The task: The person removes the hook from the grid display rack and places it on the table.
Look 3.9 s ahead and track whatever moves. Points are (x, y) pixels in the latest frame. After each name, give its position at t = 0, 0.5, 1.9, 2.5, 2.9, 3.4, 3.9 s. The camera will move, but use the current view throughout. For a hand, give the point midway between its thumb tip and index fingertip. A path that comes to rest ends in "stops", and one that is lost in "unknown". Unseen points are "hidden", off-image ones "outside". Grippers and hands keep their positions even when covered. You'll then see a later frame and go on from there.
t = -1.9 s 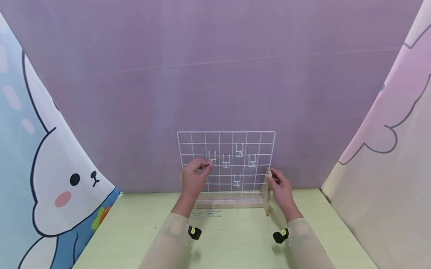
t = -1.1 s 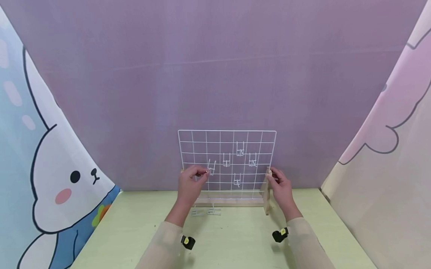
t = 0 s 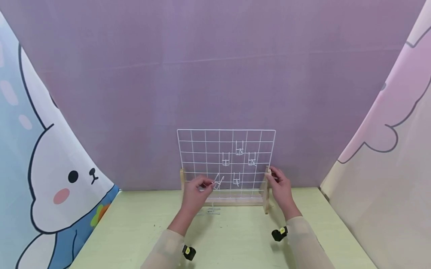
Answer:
white wire hook: (218, 182) (221, 185) (228, 196) (230, 200) (231, 203) stops
left hand: (213, 185) (216, 188) (222, 197) (225, 200) (225, 203) stops

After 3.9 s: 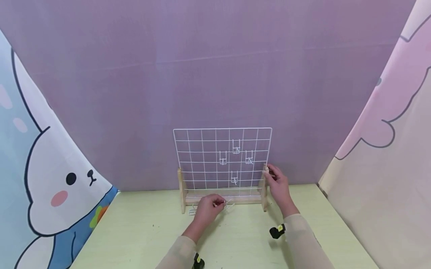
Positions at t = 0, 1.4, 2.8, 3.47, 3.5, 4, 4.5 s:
left hand: (224, 204) (225, 206) (224, 203) (221, 192) (221, 191) (220, 175) (221, 168)

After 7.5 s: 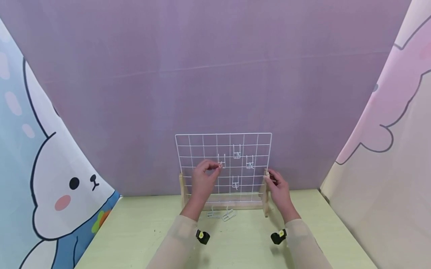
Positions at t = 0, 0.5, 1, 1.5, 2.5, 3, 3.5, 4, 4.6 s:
white wire hook: (222, 162) (222, 166) (226, 171) (232, 177) (241, 187) (242, 192) (243, 195) (243, 198) (244, 201)
left hand: (220, 167) (220, 171) (224, 177) (228, 183) (236, 192) (237, 196) (237, 199) (237, 201) (237, 203)

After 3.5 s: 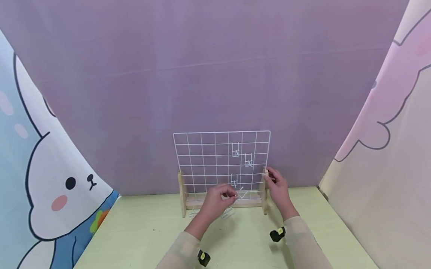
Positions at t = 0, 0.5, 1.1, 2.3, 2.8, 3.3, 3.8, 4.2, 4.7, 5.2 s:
white wire hook: (242, 194) (242, 196) (243, 199) (244, 204) (244, 207) (244, 209) (243, 210) stops
left hand: (236, 198) (236, 199) (236, 201) (238, 202) (239, 203) (239, 204) stops

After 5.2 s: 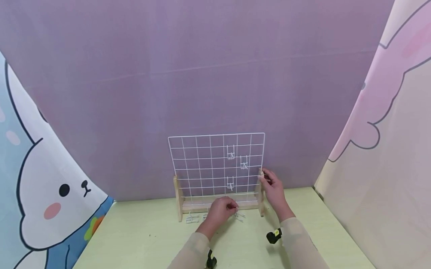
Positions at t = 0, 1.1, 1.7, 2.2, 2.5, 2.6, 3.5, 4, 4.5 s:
left hand: (236, 210) (232, 204) (229, 194) (232, 190) (232, 190) (232, 191) (231, 189) (231, 187) (231, 185)

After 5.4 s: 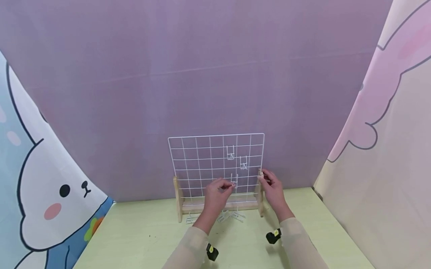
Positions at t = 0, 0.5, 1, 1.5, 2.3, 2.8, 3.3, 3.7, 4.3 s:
white wire hook: (234, 182) (240, 186) (244, 189) (247, 193) (251, 199) (252, 202) (254, 205) (255, 208) (256, 212)
left hand: (234, 186) (237, 190) (240, 192) (244, 196) (247, 202) (248, 204) (249, 207) (250, 209) (251, 212)

